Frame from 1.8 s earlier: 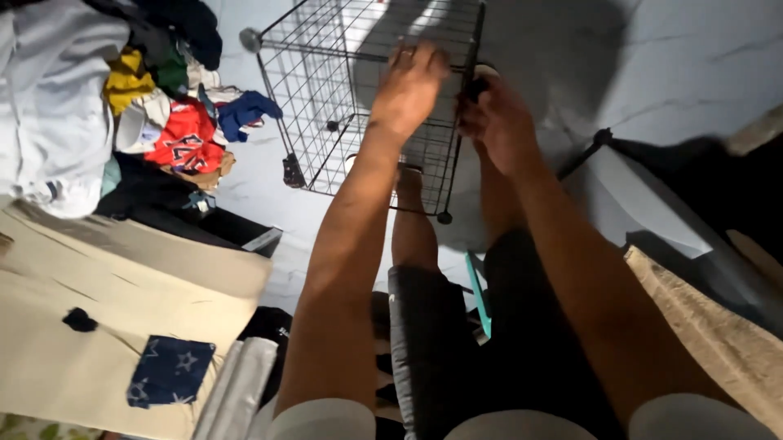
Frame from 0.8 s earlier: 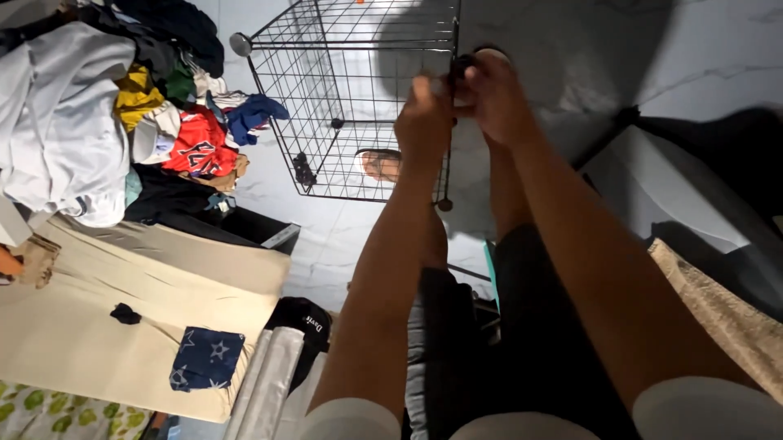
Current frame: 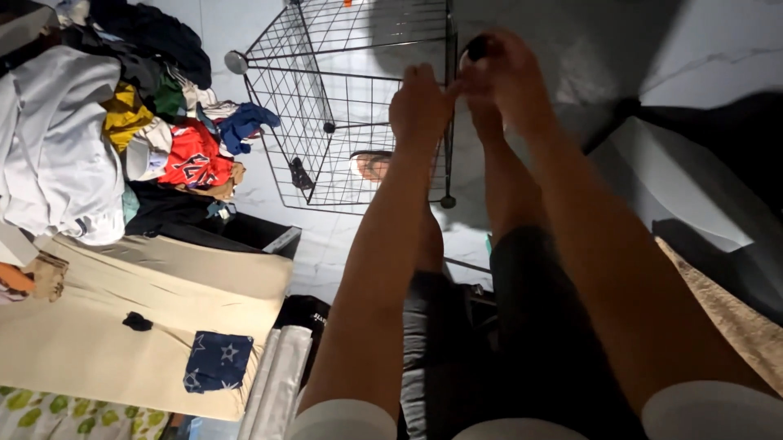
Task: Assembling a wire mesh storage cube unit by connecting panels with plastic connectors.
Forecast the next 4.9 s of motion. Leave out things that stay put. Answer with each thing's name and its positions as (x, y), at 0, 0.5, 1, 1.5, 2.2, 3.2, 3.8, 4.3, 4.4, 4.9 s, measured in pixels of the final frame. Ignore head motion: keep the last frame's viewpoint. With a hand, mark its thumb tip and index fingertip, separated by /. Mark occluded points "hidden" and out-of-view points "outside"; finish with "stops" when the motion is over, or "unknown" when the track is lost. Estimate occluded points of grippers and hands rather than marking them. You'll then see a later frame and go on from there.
round black plastic connector: (477, 48) (476, 42) (490, 20) (488, 24) (487, 31) (490, 38) (482, 39) (482, 38) (475, 43) (472, 54)
left hand: (461, 84)/(429, 76) (460, 62)/(433, 34) (468, 53)/(460, 29) (465, 36)/(468, 29) (461, 34)/(462, 22) (467, 33)/(467, 18) (473, 47)/(478, 32) (482, 34)/(464, 31) (475, 39)/(462, 40) (456, 49)/(452, 61)
right hand: (482, 68)/(478, 47) (489, 44)/(481, 39) (515, 15)/(501, 13) (500, 29)/(499, 2) (499, 29)/(493, 15) (504, 36)/(496, 23) (479, 44)/(475, 28) (487, 32)/(473, 23) (482, 39)/(467, 29) (476, 47)/(461, 40)

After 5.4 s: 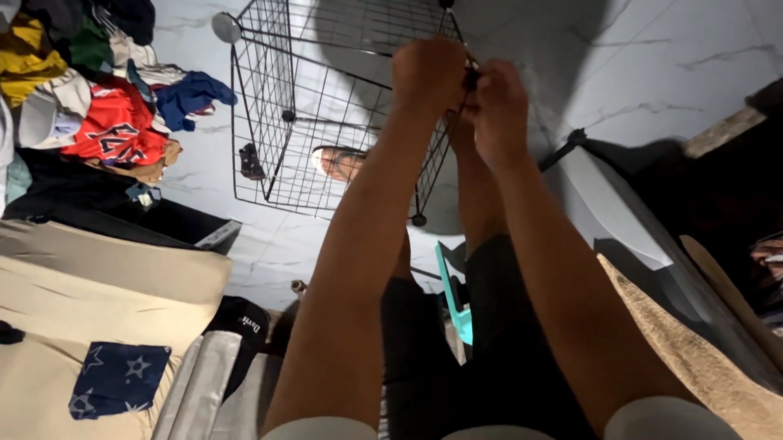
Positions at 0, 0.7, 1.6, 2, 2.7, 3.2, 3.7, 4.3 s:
black wire mesh cube: (340, 104) (339, 105) (339, 109) (339, 109) (341, 109) (342, 113) (349, 111) (343, 120)
round black plastic connector: (471, 77) (472, 80) (487, 83) (490, 77) (500, 81) (501, 94) hidden hidden
left hand: (446, 69)/(438, 69) (450, 77)/(444, 76) (446, 63)/(443, 65) (444, 68)/(441, 68) (451, 69)/(451, 54) (398, 88)/(389, 77) (340, 212)/(357, 216) (361, 213)/(361, 221)
right hand: (487, 75)/(481, 68) (482, 69)/(471, 67) (504, 80)/(500, 67) (509, 72)/(492, 60) (522, 75)/(506, 64) (511, 81)/(507, 71) (444, 107)/(456, 58) (451, 83)/(453, 61)

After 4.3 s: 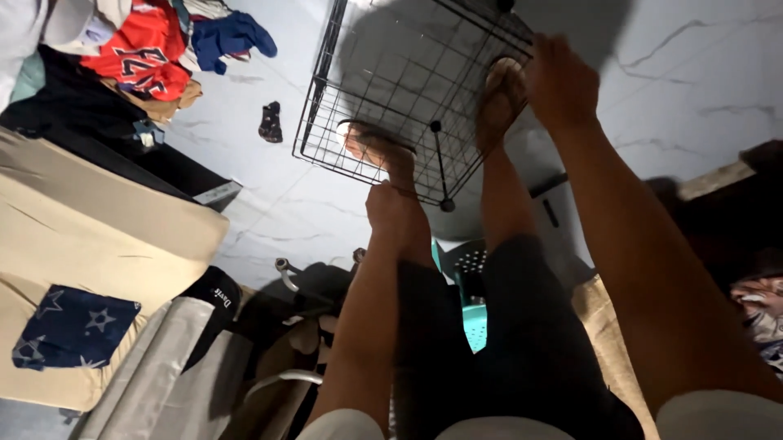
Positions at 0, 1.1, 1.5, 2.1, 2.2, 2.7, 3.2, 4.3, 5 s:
black wire mesh cube: (410, 86) (424, 87) (412, 94) (370, 75) (366, 75) (352, 85) (321, 90) (336, 98) (160, 134)
round black plastic connector: hidden hidden (457, 212) (436, 185) (430, 189) hidden hidden (419, 165) (395, 260)
round black plastic connector: hidden hidden hidden (361, 178) (354, 177) (337, 183) (334, 179) (358, 172) (345, 171)
left hand: (402, 185)/(398, 194) (408, 190)/(395, 178) (383, 168)/(376, 160) (356, 164)/(364, 165) (355, 165)/(361, 166) (334, 163)/(333, 166) (336, 162)/(340, 161) (345, 167)/(357, 160) (333, 149)/(340, 126)
right hand: (531, 68)/(539, 46) (504, 170)/(504, 159) (450, 187)/(456, 172) (423, 189)/(432, 167) (414, 198)/(420, 175) (387, 217)/(379, 192) (416, 176)/(420, 162) (401, 166)/(411, 163) (366, 266)/(377, 259)

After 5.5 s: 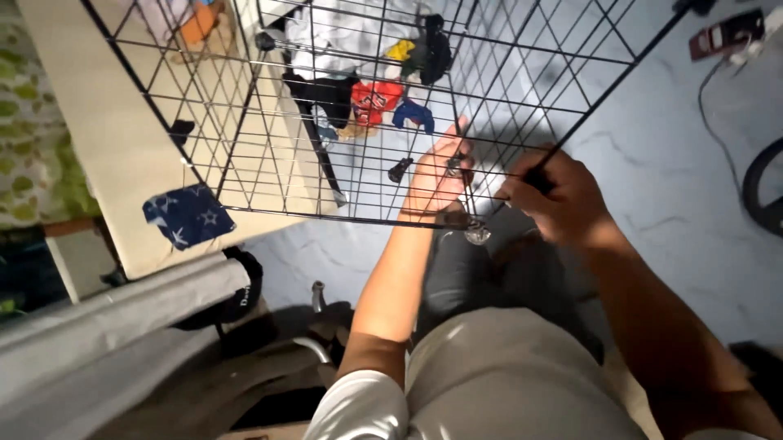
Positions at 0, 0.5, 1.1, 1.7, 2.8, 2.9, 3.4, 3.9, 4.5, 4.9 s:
black wire mesh cube: (373, 92) (355, 69) outside (500, 35) (594, 166) (598, 163) (618, 175) (620, 174) (611, 172) (608, 171)
round black plastic connector: (537, 181) (538, 139) (607, 78) hidden hidden hidden hidden hidden hidden hidden
round black plastic connector: (455, 164) (454, 144) (430, 121) (422, 151) (575, 194) hidden hidden hidden hidden hidden
left hand: (454, 143)/(464, 121) (452, 118)/(464, 96) (414, 94)/(413, 96) (415, 123)/(399, 109) (574, 180)/(570, 168) (565, 175)/(560, 165) (574, 179)/(572, 167) (580, 213)/(575, 217) (594, 212)/(599, 221) (591, 213)/(599, 221)
right hand: (512, 188)/(515, 182) (508, 148)/(515, 144) (600, 55)/(613, 49) (542, 153)/(543, 150) (631, 226)/(617, 224) (658, 229)/(647, 228) (593, 242)/(614, 225) (602, 241)/(611, 228) (652, 209)/(633, 214) (635, 208)/(627, 213)

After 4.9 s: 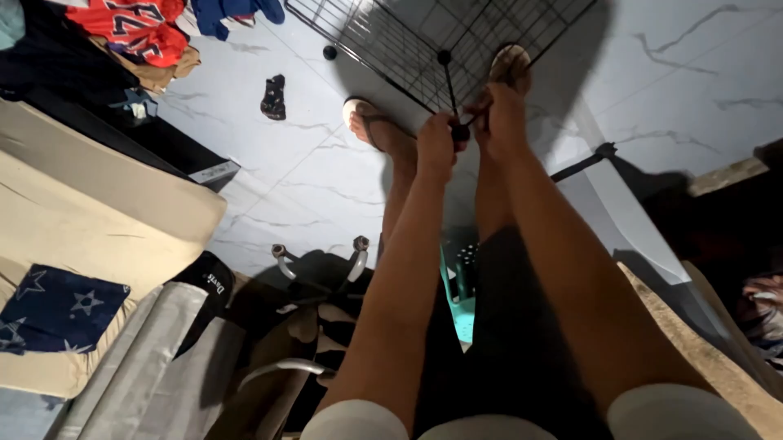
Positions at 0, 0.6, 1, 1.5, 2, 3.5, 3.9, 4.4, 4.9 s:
black wire mesh cube: (447, 43) (423, 35) (403, 34) (392, 37) (381, 16) outside outside outside (368, 0)
round black plastic connector: hidden hidden (581, 73) (578, 62) (548, 53) (528, 56) (532, 58) (529, 55) (554, 47)
left hand: (445, 117)/(459, 121) (414, 153)/(412, 143) (347, 148)/(350, 140) (437, 118)/(432, 118) (523, 32)/(528, 17) (506, 29)/(520, 19) (510, 27)/(523, 18) (513, 27)/(521, 20) (526, 13)/(530, 7)
right hand: (490, 85)/(483, 97) (495, 128)/(502, 126) (591, 58)/(594, 56) (568, 69)/(574, 54) (543, 62)/(544, 47) (518, 70)/(528, 44) (522, 59)/(534, 39) (526, 55)/(536, 38) (542, 42)/(558, 44)

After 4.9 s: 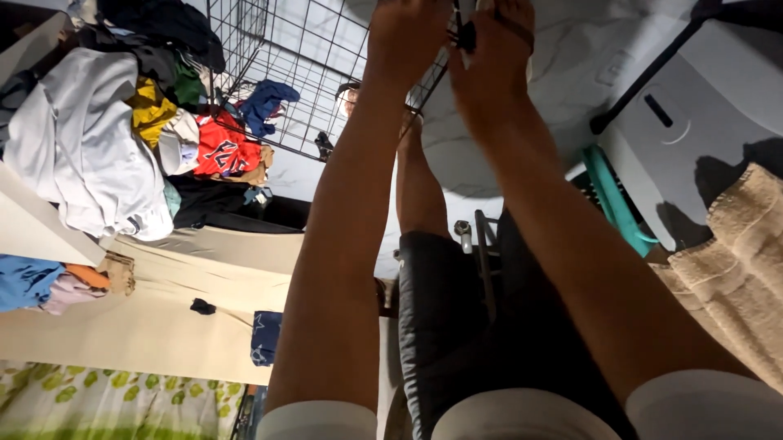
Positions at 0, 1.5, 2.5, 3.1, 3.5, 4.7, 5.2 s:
black wire mesh cube: (330, 61) (335, 47) (388, 59) (366, 60) (363, 72) hidden (368, 74)
round black plastic connector: hidden hidden (299, 154) (247, 159) (238, 146) (226, 152) hidden
left hand: (434, 14)/(435, 6) (442, 30)/(437, 25) (291, 162)/(282, 150) (252, 163)/(242, 155) (238, 139)/(238, 130) (224, 145)/(223, 136) (227, 147)/(226, 139)
right hand: (454, 38)/(467, 33) (455, 48)/(463, 35) (365, 111)/(354, 89) (251, 166)/(243, 151) (247, 133)/(241, 122) unknown

